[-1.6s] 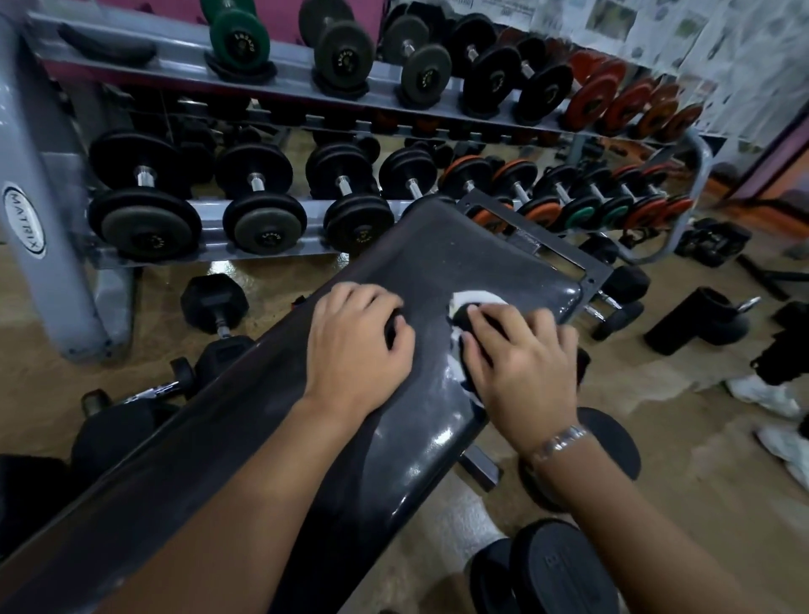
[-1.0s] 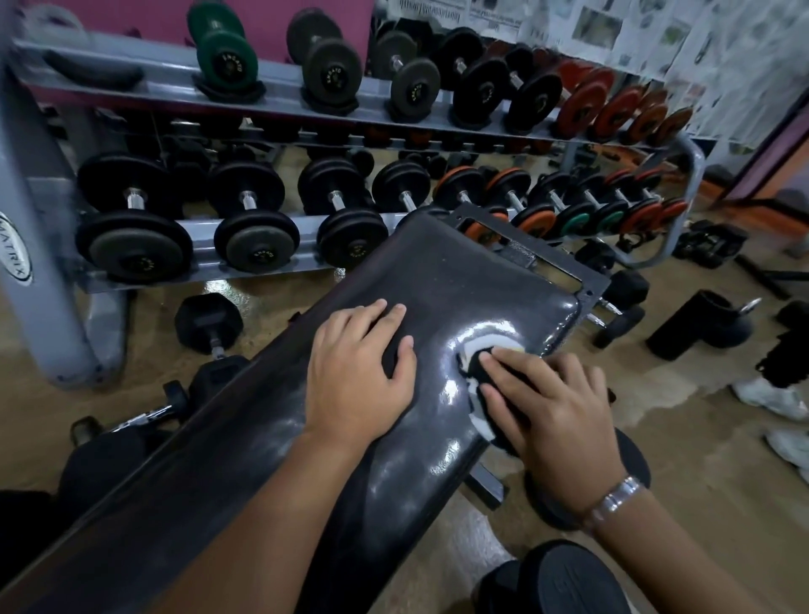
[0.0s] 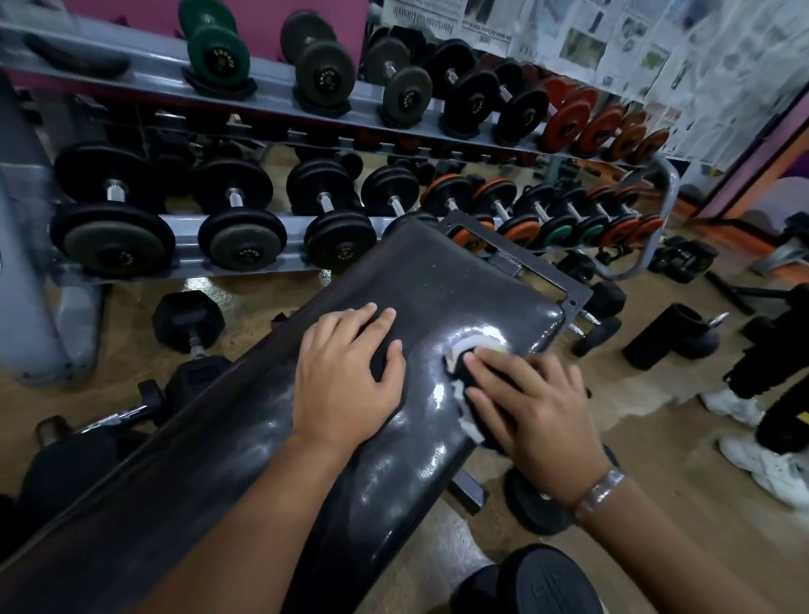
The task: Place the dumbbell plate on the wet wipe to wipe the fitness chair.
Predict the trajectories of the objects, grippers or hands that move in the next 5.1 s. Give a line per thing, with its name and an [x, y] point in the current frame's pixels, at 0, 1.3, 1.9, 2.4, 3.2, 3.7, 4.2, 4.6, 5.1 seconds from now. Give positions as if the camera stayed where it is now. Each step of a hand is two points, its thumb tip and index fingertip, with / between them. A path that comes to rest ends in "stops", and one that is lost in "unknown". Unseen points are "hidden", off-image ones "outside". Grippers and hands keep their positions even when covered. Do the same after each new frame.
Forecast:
small black dumbbell plate: [490, 389] [419, 324] [414, 287] [392, 300] [362, 282] [508, 341] [529, 308] [540, 310] [527, 318]
white wet wipe with orange print: [475, 380] [410, 322] [403, 285] [382, 298] [350, 280] [494, 337] [516, 305] [525, 308] [514, 313]
left hand: [389, 343]/[384, 312] [374, 343]/[368, 314] [370, 344]/[366, 312] [369, 350]/[366, 334] [366, 354]/[362, 345] [379, 346]/[379, 318] [398, 309]/[393, 285] stops
right hand: [476, 392]/[470, 358] [407, 321]/[412, 300] [401, 281]/[412, 273] [382, 296]/[384, 284] [339, 268]/[353, 270] [499, 334]/[497, 313] [521, 293]/[522, 288] [528, 294]/[529, 295] [518, 300]/[519, 302]

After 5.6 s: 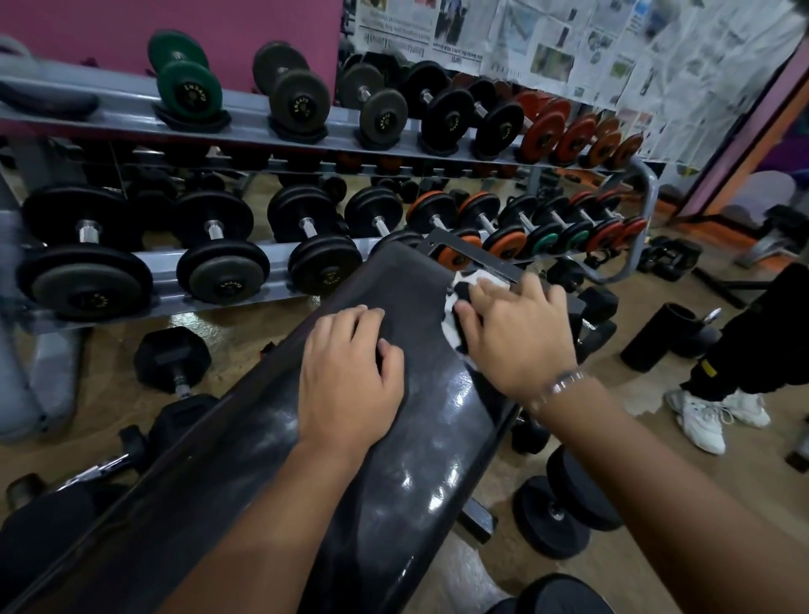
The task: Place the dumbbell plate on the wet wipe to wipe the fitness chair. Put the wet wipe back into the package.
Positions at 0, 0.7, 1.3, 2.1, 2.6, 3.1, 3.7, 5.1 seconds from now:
small black dumbbell plate: [482, 317] [459, 307] [446, 292] [447, 289] [423, 284] [425, 271] [410, 258] hidden
white wet wipe with orange print: [468, 314] [447, 305] [433, 291] [435, 288] [412, 284] [412, 273] [401, 262] outside
left hand: [378, 344]/[376, 316] [377, 344]/[375, 318] [377, 345]/[374, 317] [378, 346]/[376, 317] [377, 346]/[375, 319] [377, 345]/[376, 320] [378, 344]/[376, 317] outside
right hand: [467, 299]/[484, 309] [446, 297]/[457, 299] [431, 283]/[446, 286] [433, 276]/[436, 272] [407, 276]/[412, 267] [409, 255]/[419, 263] [394, 247]/[394, 243] outside

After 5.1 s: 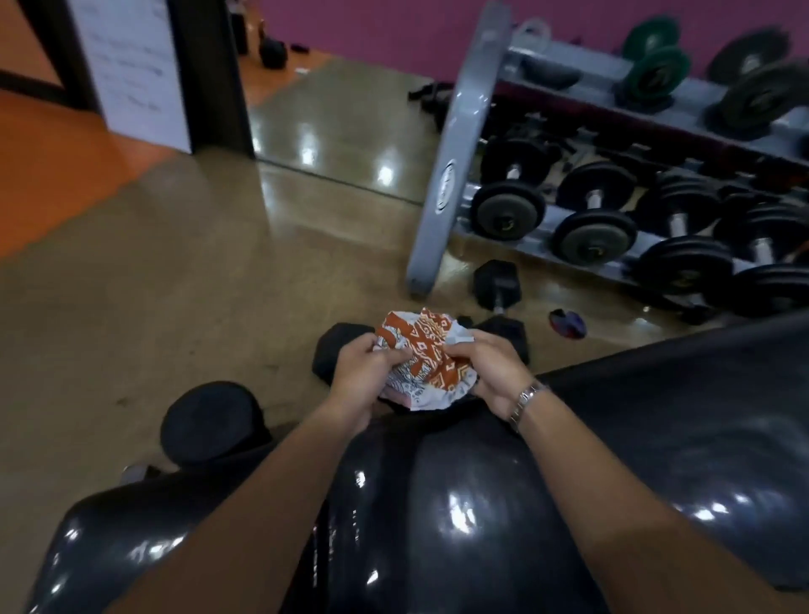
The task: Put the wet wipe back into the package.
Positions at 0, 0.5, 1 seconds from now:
white wet wipe with orange print: [425, 360] [240, 395] [205, 417]
left hand: [414, 354]/[408, 351] [214, 396]/[202, 391] [163, 421]/[162, 414]
right hand: [443, 349]/[438, 342] [266, 391]/[263, 384] [236, 412]/[235, 405]

